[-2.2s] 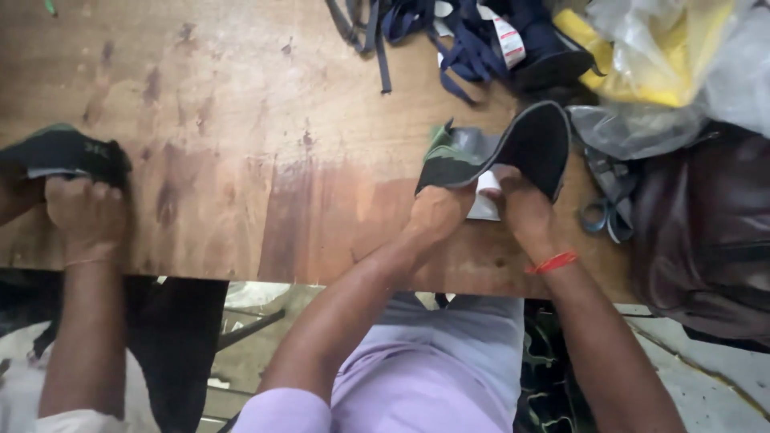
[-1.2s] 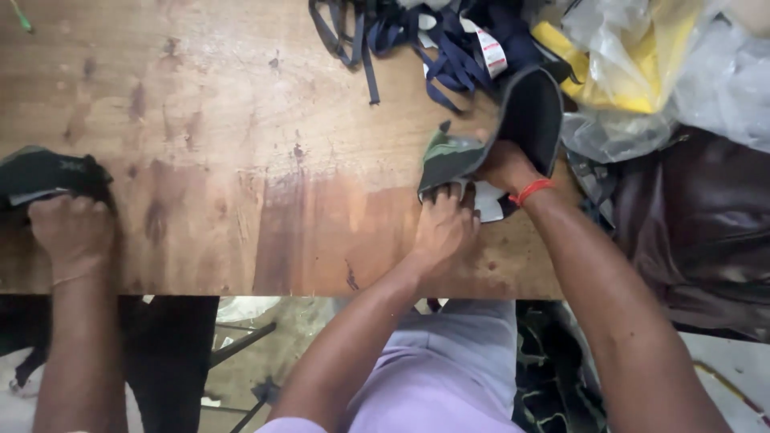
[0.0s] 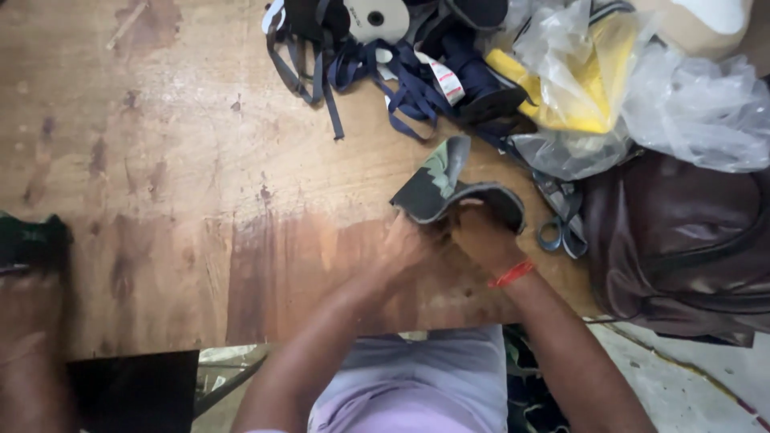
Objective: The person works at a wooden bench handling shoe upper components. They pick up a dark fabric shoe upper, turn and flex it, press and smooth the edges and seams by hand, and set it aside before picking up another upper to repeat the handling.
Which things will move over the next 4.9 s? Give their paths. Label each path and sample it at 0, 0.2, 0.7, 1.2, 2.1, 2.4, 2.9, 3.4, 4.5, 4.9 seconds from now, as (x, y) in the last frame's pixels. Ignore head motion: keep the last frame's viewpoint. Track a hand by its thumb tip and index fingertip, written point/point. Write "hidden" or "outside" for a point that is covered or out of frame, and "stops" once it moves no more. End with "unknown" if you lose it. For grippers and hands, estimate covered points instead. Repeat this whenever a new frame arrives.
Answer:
black and green fabric shoe upper: (452, 195) (465, 189) (443, 167) (435, 180) (442, 206) (439, 198) (449, 226) (443, 200) (392, 201) (418, 204)
left hand: (430, 235)/(438, 209) (435, 231)/(447, 210) (417, 210)/(422, 209) (425, 220)/(430, 186) (421, 238)/(441, 217) (427, 226)/(436, 208) (435, 276)/(444, 231) (417, 269)/(419, 264) (391, 215)/(400, 199) (421, 228)/(430, 205)
right hand: (451, 221)/(452, 218) (449, 230)/(452, 217) (453, 235)/(448, 212) (457, 230)/(452, 211) (461, 240)/(448, 213) (454, 243)/(448, 218) (461, 259)/(452, 226) (453, 228)/(449, 214) (431, 222)/(435, 224) (445, 225)/(436, 201)

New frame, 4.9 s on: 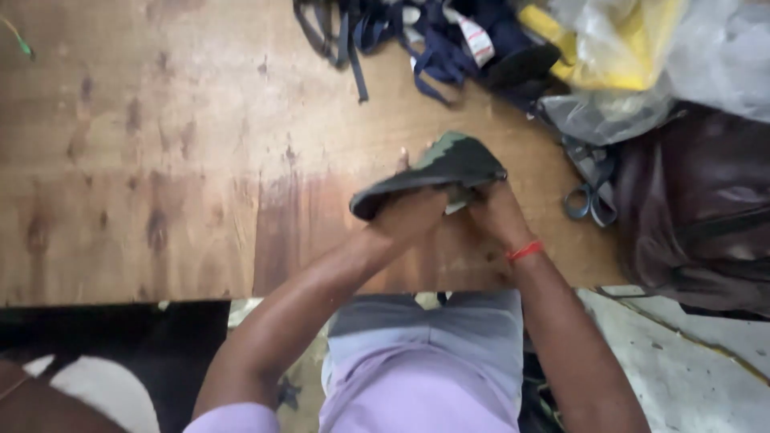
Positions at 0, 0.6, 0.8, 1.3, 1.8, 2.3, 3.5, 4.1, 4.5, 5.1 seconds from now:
black and green fabric shoe upper: (436, 172) (432, 169) (434, 158) (441, 184) (439, 175) (433, 166) (438, 157) (459, 179) (468, 174) (470, 174)
left hand: (438, 195)/(448, 172) (448, 186)/(449, 168) (444, 175)/(453, 153) (428, 199)/(439, 171) (430, 204)/(434, 189) (424, 203)/(428, 176) (467, 208)/(454, 170) (425, 197)/(426, 172) (422, 189)/(425, 175) (424, 190)/(429, 173)
right hand: (462, 194)/(455, 169) (474, 182)/(467, 169) (472, 197)/(470, 185) (457, 228)/(462, 203) (428, 243)/(443, 189) (442, 224)/(440, 188) (492, 159)/(485, 147) (456, 194)/(448, 167) (441, 191)/(446, 164) (454, 168)/(454, 155)

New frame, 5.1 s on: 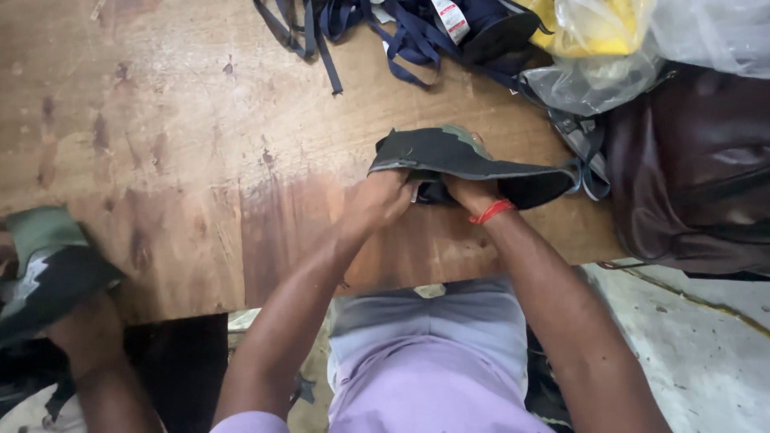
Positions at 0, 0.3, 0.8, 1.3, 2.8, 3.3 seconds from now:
black and green fabric shoe upper: (460, 161) (460, 166) (461, 167) (468, 166) (473, 171) (471, 182)
left hand: (414, 183)/(418, 165) (420, 194)/(423, 175) (407, 191)/(415, 177) (411, 189)/(424, 168) (428, 215)/(440, 187) (442, 245)/(441, 203)
right hand: (443, 157)/(442, 143) (447, 166)/(445, 148) (451, 166)/(451, 149) (456, 168)/(452, 150) (459, 176)/(462, 159) (474, 207)/(464, 187)

